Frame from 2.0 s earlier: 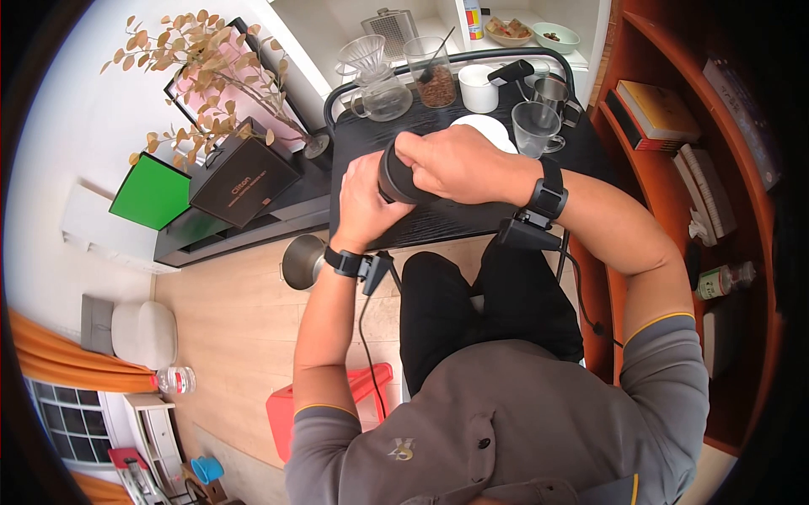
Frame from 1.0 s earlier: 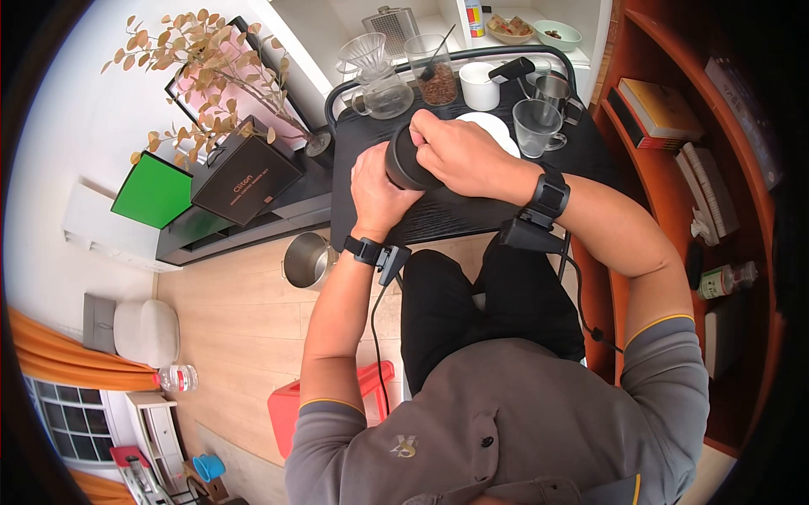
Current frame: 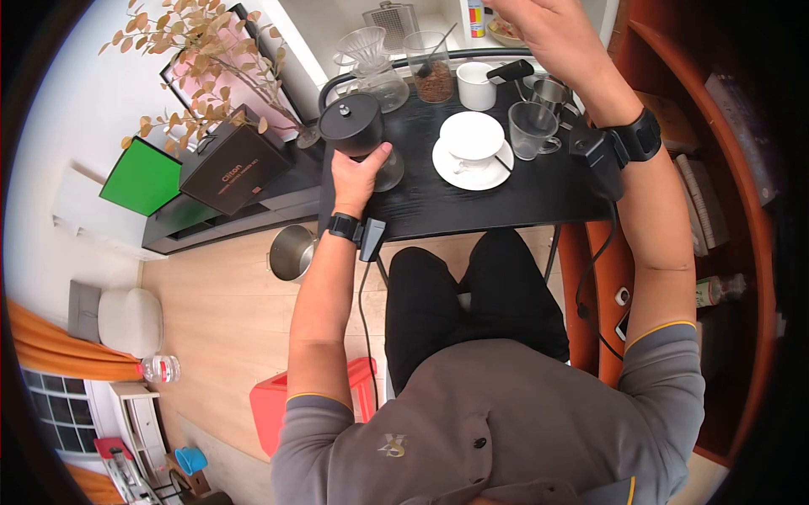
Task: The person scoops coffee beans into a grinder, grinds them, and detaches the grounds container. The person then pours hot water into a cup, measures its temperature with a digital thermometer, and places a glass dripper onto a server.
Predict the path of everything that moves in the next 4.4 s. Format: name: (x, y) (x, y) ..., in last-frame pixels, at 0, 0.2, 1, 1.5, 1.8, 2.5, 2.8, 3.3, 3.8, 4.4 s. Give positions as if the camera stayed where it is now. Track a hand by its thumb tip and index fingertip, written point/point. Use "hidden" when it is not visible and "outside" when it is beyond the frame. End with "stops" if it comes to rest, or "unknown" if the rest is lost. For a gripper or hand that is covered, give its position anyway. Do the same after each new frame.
black coffee grinder body: (353, 125) (361, 119) (378, 105) stops
glass grounds jar: (383, 169) (392, 166) (399, 150) (399, 152) (400, 152) (398, 151) stops
grinder crank handle: hidden hidden (535, 50) (576, 71) (606, 98) (569, 145) (568, 146) (566, 152) (564, 152) (526, 155)
left hand: (389, 147)/(370, 135) (395, 144)/(374, 131) (412, 146)/(386, 127) (412, 147)/(387, 130) (412, 146)/(387, 127) (412, 147)/(387, 126) (412, 147)/(386, 126) (412, 148)/(385, 126) (412, 147)/(386, 129) (414, 151)/(377, 124)
right hand: outside (528, 3)/(530, 5) (529, 61)/(527, 57) (561, 76)/(560, 73) (591, 101)/(592, 97) (561, 148)/(565, 137) (560, 149)/(564, 139) (561, 154)/(564, 146) (559, 158)/(564, 145) (485, 86)/(492, 46)

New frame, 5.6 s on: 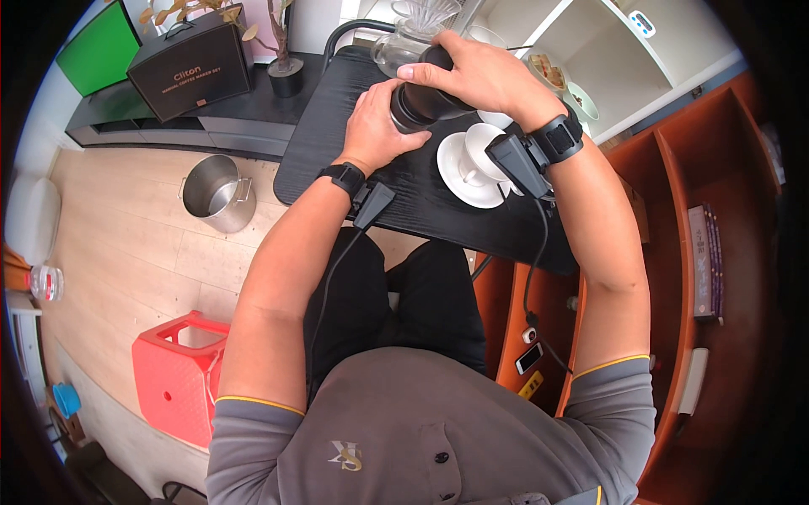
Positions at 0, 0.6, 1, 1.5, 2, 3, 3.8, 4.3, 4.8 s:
black coffee grinder body: (427, 91) (428, 79) (426, 77) (430, 86) (426, 76) (476, 68) (462, 98) stops
right hand: (408, 85)/(443, 50) (422, 97)/(434, 40) (414, 91)/(430, 36) (423, 82)/(443, 34) (417, 88)/(436, 40) (489, 81)/(482, 30) (586, 88)/(591, 75) (596, 184)/(595, 181) (574, 169)/(571, 181)

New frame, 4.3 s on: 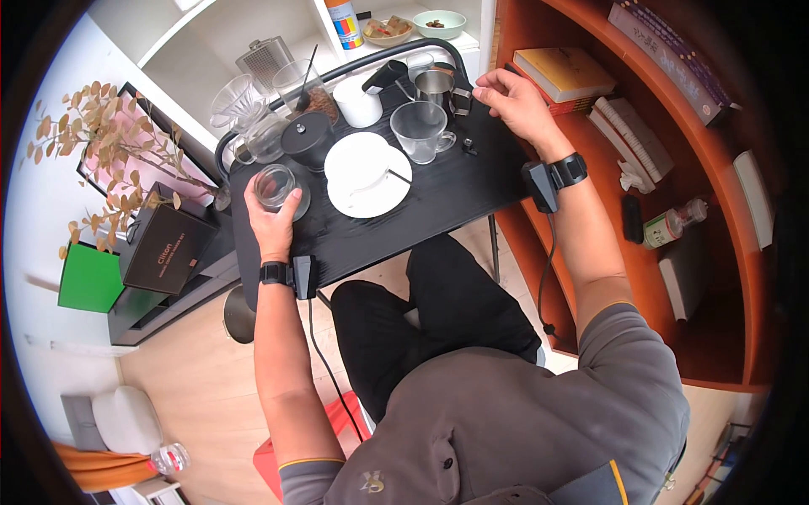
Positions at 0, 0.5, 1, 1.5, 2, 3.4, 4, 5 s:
steel gooseneck kettle: (435, 90) (436, 89) (477, 80) (423, 73) (312, 146) (267, 127) (253, 128) (245, 128)
right hand: (474, 91)/(478, 87) (455, 93)/(464, 105) (503, 74)/(512, 88) (475, 34)/(491, 50) (319, 112)/(343, 112) (245, 100)/(275, 81) (225, 106)/(260, 83) (220, 108)/(238, 86)

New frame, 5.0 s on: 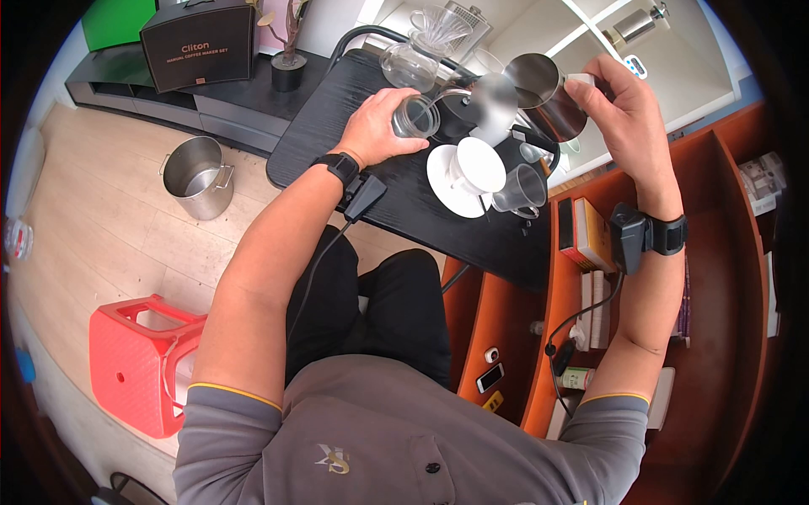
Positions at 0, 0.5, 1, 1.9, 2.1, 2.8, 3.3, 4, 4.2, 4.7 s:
glass grounds jar: (416, 117) (415, 117) (415, 118) (414, 117) (413, 118) (409, 120) (409, 120) (392, 113) (389, 106) (445, 90)
steel gooseneck kettle: (545, 97) (534, 106) (522, 121) (513, 143) (531, 141) (576, 201) (546, 191) stops
left hand: (421, 143)/(414, 92) (421, 141)/(415, 92) (422, 142)/(415, 93) (424, 142)/(415, 93) (423, 141)/(413, 94) (422, 139)/(411, 93) (423, 138)/(408, 93) (403, 113)/(390, 81) (399, 99)/(383, 72) (454, 110)/(448, 54)
right hand: (573, 82)/(577, 84) (561, 99)/(566, 93) (549, 117)/(554, 115) (554, 140)/(556, 157) (576, 152)/(575, 165) (596, 216)/(590, 226) (560, 203)/(553, 210) (566, 222)/(561, 223) stops

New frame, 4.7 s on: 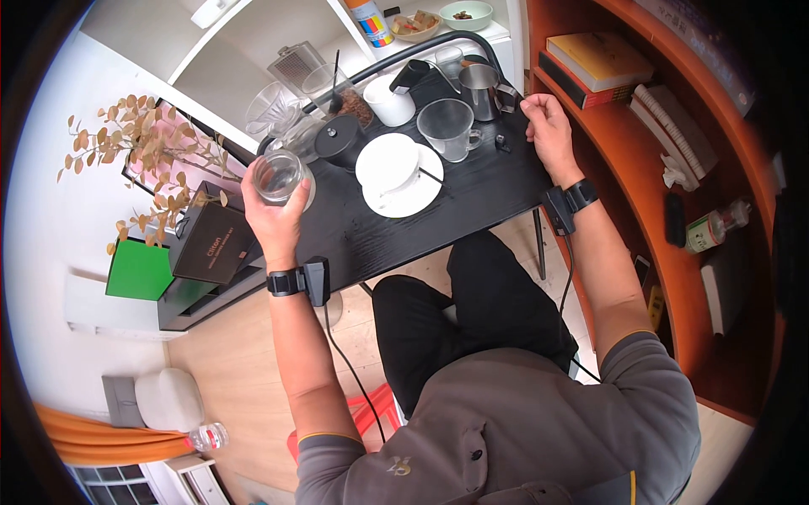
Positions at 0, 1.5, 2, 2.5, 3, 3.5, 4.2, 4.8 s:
glass grounds jar: (282, 178) (394, 107) (409, 109) (417, 106) (422, 104) (320, 126) (321, 190) (321, 193)
black digital thermometer: (408, 76) (408, 76) (408, 76) (408, 76) (408, 76) (408, 76) (408, 76) (415, 19)
left hand: (301, 179)/(256, 160) (410, 134)/(394, 87) (410, 132)/(406, 86) (405, 125)/(417, 83) (406, 126)/(422, 80) (350, 134)/(311, 101) (329, 189)/(299, 177) (283, 198)/(268, 208)
right hand: (524, 101)/(524, 103) (520, 110)/(524, 108) (518, 111)/(525, 110) (518, 113)/(523, 113) (518, 113)/(523, 114) (516, 113)/(520, 112) (421, 62)/(426, 38) (408, 11)/(415, 7)

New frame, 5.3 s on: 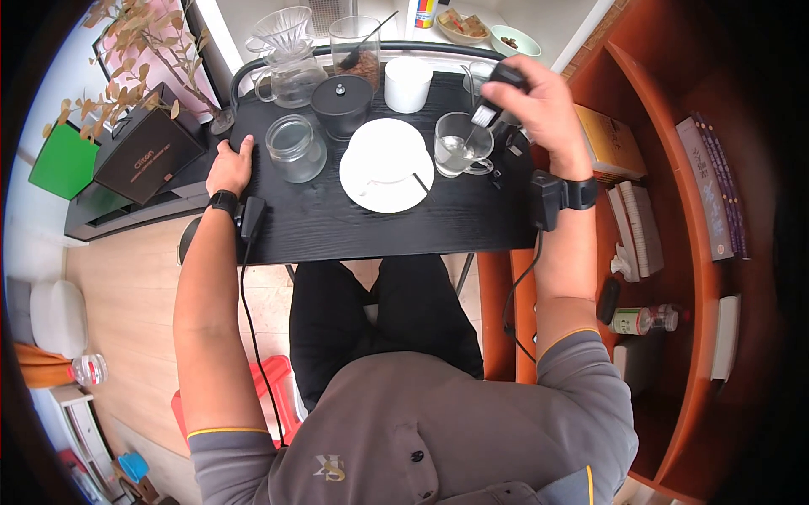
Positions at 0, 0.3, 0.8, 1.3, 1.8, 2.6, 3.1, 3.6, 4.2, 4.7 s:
black digital thermometer: (498, 95) (480, 90) (495, 100) (501, 91) (499, 91) (487, 109) (486, 110) (486, 107) (487, 105) (492, 100)
right hand: (487, 90)/(489, 80) (469, 88)/(466, 80) (490, 88)/(489, 87) (496, 82)/(487, 81) (494, 87)/(484, 83) (492, 82)/(481, 71) (494, 80)/(483, 66) stops

